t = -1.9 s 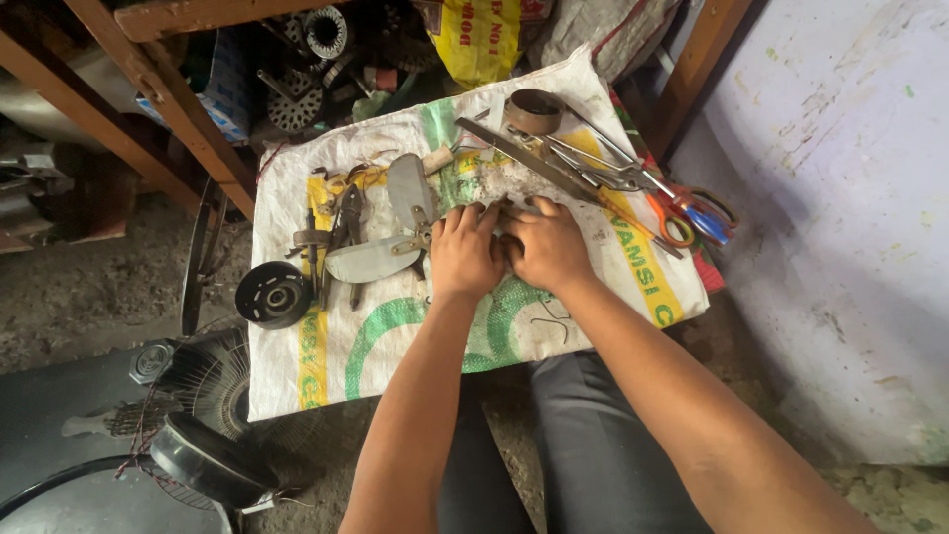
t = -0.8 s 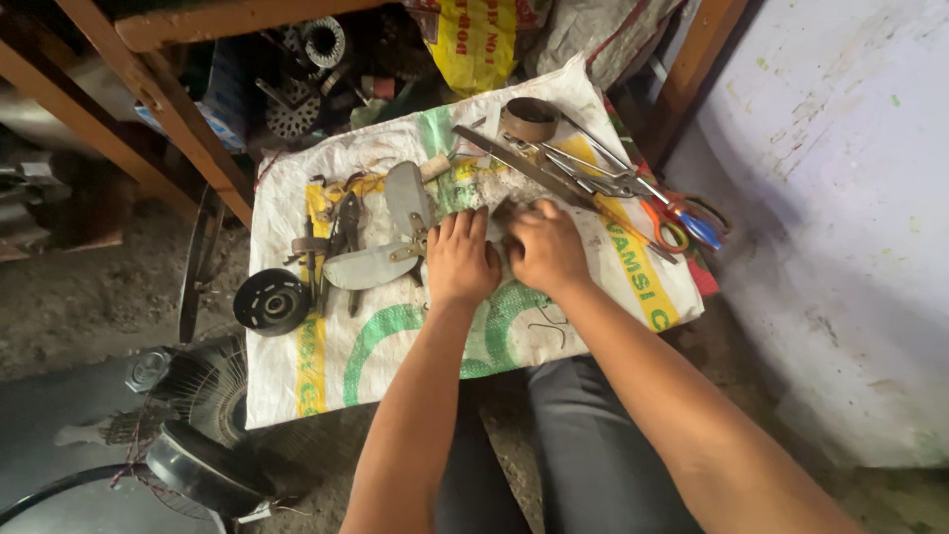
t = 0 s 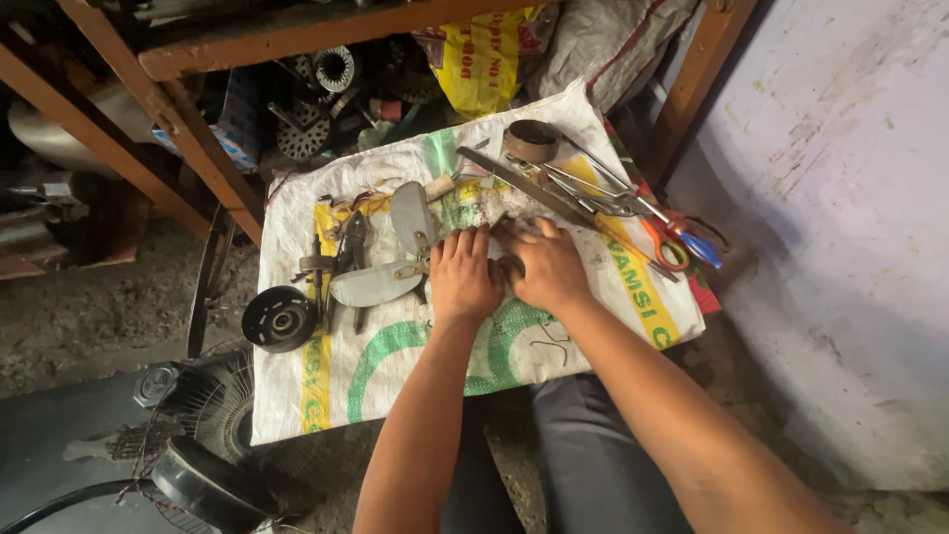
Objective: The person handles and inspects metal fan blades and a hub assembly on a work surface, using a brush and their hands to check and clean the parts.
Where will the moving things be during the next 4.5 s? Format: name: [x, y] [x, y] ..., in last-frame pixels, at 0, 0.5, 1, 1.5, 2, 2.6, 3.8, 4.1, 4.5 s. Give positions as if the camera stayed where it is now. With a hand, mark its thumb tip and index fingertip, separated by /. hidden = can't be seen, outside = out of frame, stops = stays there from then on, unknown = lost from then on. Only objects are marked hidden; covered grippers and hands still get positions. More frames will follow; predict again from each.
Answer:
right hand: [512, 267]/[498, 229] [513, 263]/[506, 230] [514, 271]/[509, 253] [517, 265]/[510, 248] [513, 255]/[507, 221] [512, 266]/[501, 244] [514, 267]/[512, 253] [508, 269]/[501, 257] [521, 264]/[510, 244]

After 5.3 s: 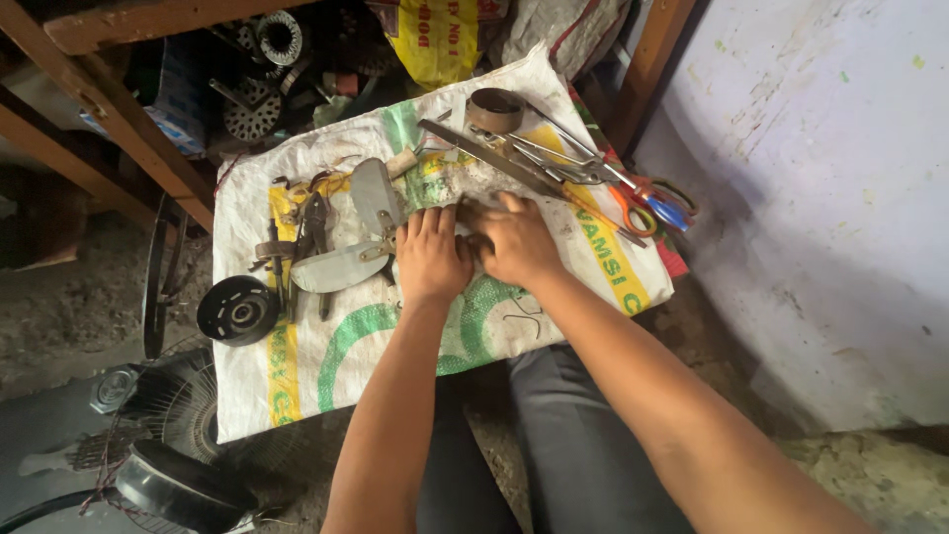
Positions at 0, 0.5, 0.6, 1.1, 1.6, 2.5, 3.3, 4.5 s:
right hand: [480, 246]/[460, 213] [479, 241]/[458, 212] [473, 244]/[463, 209] [474, 240]/[480, 195] [476, 234]/[479, 198] [477, 236]/[476, 207] [473, 234]/[485, 212] [481, 243]/[468, 211]

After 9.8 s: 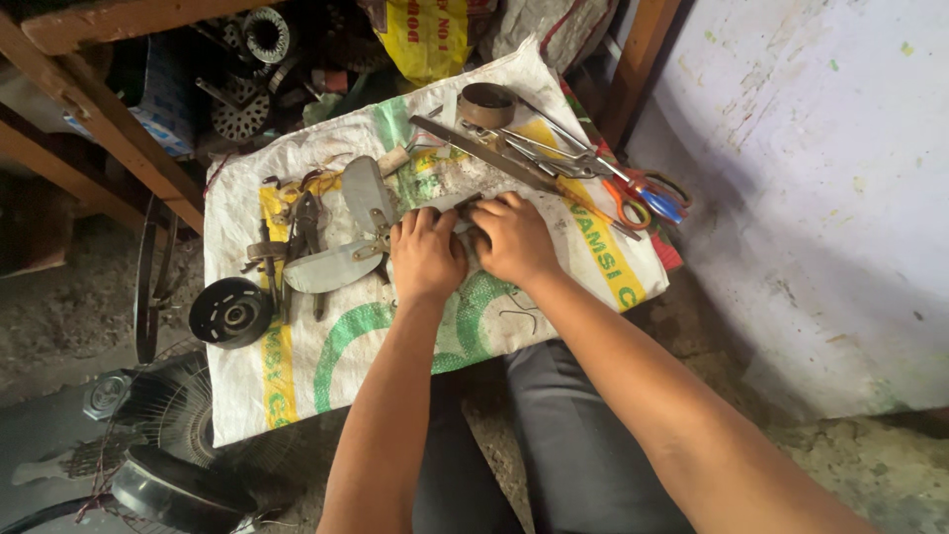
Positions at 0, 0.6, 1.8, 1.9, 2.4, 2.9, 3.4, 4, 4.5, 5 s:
right hand: [479, 235]/[473, 214] [476, 237]/[472, 214] [472, 235]/[476, 212] [472, 246]/[466, 222] [471, 245]/[458, 223] [472, 246]/[455, 223] [476, 241]/[459, 217] [473, 243]/[460, 222] [477, 245]/[466, 226] [475, 237]/[461, 203]

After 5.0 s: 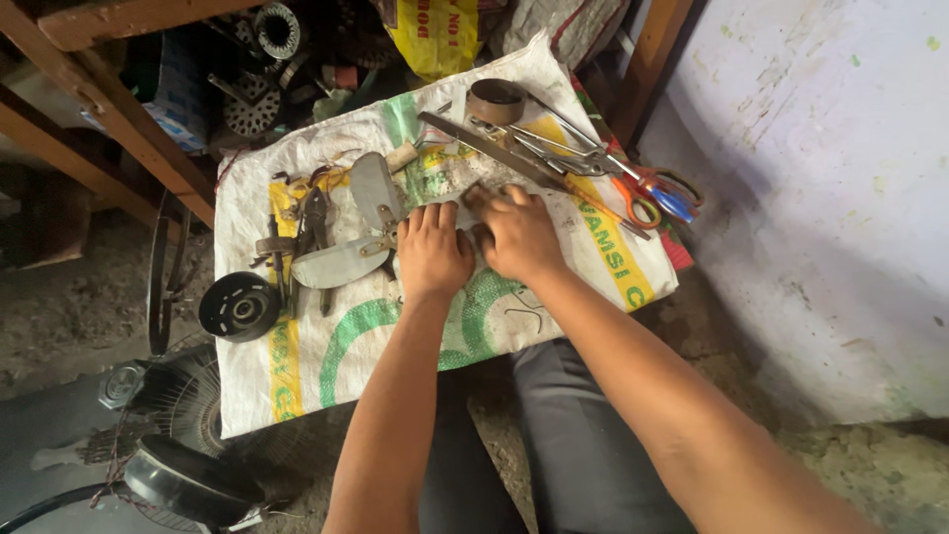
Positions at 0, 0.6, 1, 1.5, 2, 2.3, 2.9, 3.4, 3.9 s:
grey metal fan blade assembly: [393, 240] [394, 241] [393, 238] [394, 237] [395, 235] [397, 235] [397, 237] [412, 233] [444, 227]
left hand: [460, 235]/[452, 212] [459, 236]/[453, 211] [461, 234]/[454, 213] [461, 234]/[454, 207] [380, 212]/[384, 201] [378, 233]/[382, 224] [366, 237]/[384, 219] [386, 234]/[398, 215] [430, 231]/[427, 219]

